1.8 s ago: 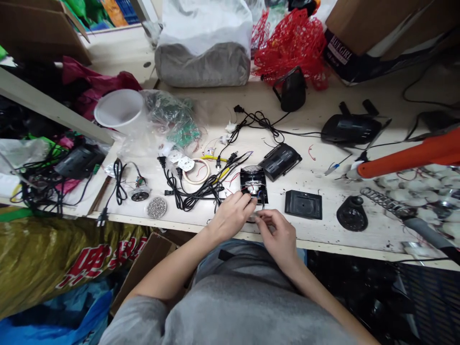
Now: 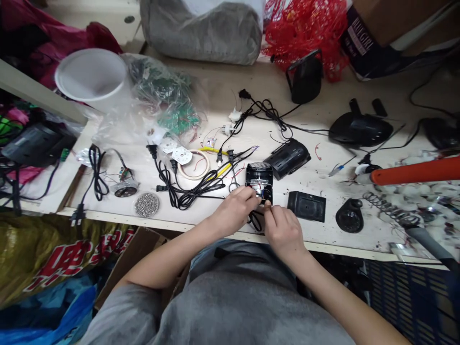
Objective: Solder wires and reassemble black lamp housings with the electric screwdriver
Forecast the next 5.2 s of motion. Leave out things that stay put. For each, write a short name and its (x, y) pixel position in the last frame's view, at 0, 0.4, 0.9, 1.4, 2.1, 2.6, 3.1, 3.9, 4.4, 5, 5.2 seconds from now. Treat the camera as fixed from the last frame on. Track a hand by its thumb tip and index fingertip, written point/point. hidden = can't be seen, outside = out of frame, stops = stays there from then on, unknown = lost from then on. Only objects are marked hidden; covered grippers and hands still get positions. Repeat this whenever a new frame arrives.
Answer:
black lamp housing with wiring and cord: (259, 182) (262, 191) (259, 184) (259, 181) (259, 184) (259, 183) (259, 178) (262, 186) (264, 189) (268, 196) (267, 198)
curved black housing cover: (289, 158) (289, 158) (289, 158) (289, 158) (289, 158) (289, 158) (289, 158) (286, 158) (302, 164) (281, 183) (275, 185)
left hand: (252, 202)/(258, 205) (249, 207)/(258, 204) (243, 209)/(258, 203) (252, 208)/(255, 203) (250, 207)/(254, 205) (249, 205)/(254, 203) (250, 203)/(254, 204) (248, 204)/(255, 199) (254, 213)/(251, 169) (254, 218)/(255, 155) (254, 216)/(252, 152)
right hand: (267, 210)/(259, 212) (274, 193)/(266, 185) (262, 197)/(258, 199) (263, 200)/(255, 202) (260, 209)/(255, 203) (261, 206)/(253, 201) (254, 203)/(254, 200) (270, 170)/(286, 148) (288, 176)/(306, 150) (283, 207)/(278, 177) (280, 209)/(270, 182)

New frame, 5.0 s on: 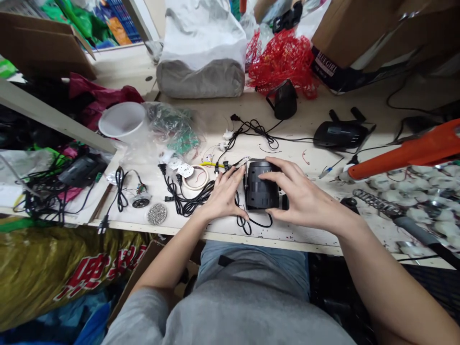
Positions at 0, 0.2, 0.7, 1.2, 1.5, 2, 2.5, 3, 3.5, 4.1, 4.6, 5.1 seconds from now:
left hand: (250, 220)/(243, 164) (250, 219)/(240, 161) (252, 216)/(249, 165) (252, 214)/(251, 165) (252, 213)/(251, 165) (251, 212)/(251, 164) (248, 211)/(252, 164) (251, 212)/(256, 163) (258, 208)/(250, 157) (270, 187)/(248, 157) (265, 188)/(245, 165) (260, 217)/(254, 159)
right hand: (268, 205)/(258, 178) (268, 208)/(254, 184) (270, 208)/(257, 184) (268, 209)/(257, 185) (269, 208)/(257, 185) (268, 209)/(253, 182) (264, 209)/(249, 184) (266, 209)/(252, 181) (265, 210)/(253, 180) (277, 184)/(270, 163) (258, 216)/(270, 168) (259, 212)/(253, 169)

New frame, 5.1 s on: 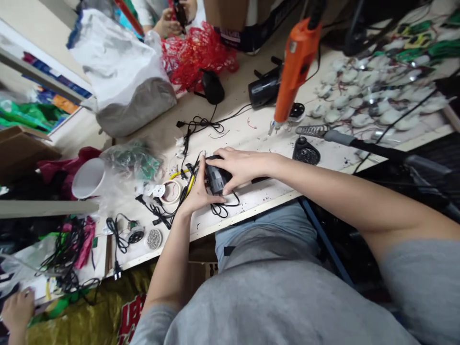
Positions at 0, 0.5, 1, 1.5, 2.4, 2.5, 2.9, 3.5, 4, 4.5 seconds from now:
left hand: (228, 198)/(201, 153) (229, 192)/(201, 154) (228, 194)/(203, 154) (224, 196)/(208, 157) (223, 174)/(205, 165) (227, 176)/(205, 166) (233, 190)/(210, 172) (232, 189)/(212, 173) (230, 190)/(210, 171) (227, 188)/(204, 173)
right hand: (225, 194)/(205, 162) (228, 189)/(208, 166) (230, 191)/(209, 161) (232, 194)/(210, 164) (235, 194)/(213, 165) (235, 195)/(215, 165) (218, 174)/(213, 149) (212, 173)/(215, 160) (209, 178)/(213, 160) (208, 179)/(211, 164)

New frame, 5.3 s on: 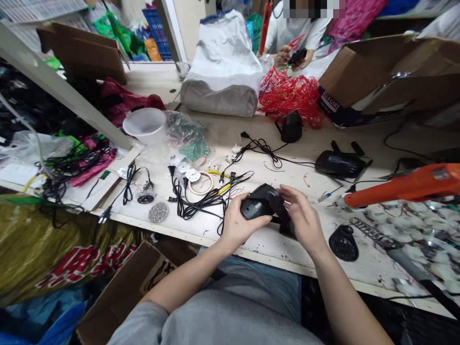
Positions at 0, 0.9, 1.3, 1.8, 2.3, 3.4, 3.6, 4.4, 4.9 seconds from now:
black lamp housing with wiring and cord: (260, 201) (264, 202) (263, 201) (264, 201) (264, 200) (265, 197) (264, 197) (244, 192) (250, 202)
curved black housing cover: (258, 204) (264, 206) (263, 205) (264, 205) (264, 204) (265, 201) (262, 201) (247, 196) (252, 202)
left hand: (268, 217)/(250, 195) (255, 224)/(264, 179) (256, 220)/(264, 182) (255, 220)/(266, 183) (258, 220)/(267, 181) (274, 210)/(259, 173) (274, 209)/(257, 174) (247, 196)/(246, 193) (243, 195)/(257, 202)
right hand: (279, 205)/(275, 189) (269, 220)/(270, 183) (269, 219)/(270, 184) (270, 220)/(271, 185) (268, 220)/(271, 185) (260, 218)/(262, 180) (258, 217)/(265, 174) (236, 208)/(258, 186) (285, 190)/(269, 185)

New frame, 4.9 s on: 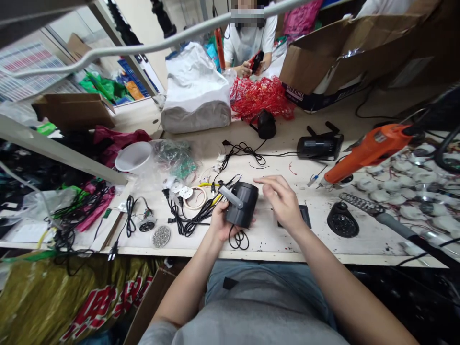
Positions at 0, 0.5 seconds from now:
black lamp housing with wiring and cord: (240, 205) (250, 211)
curved black housing cover: (242, 204) (251, 210)
left hand: (231, 200)/(248, 203) (242, 200)/(261, 209)

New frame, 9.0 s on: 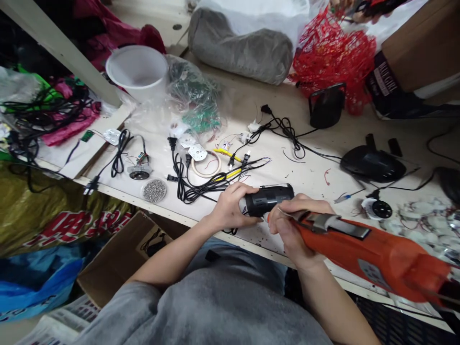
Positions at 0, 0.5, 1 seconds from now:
orange electric screwdriver: (359, 249) (404, 244) (458, 239)

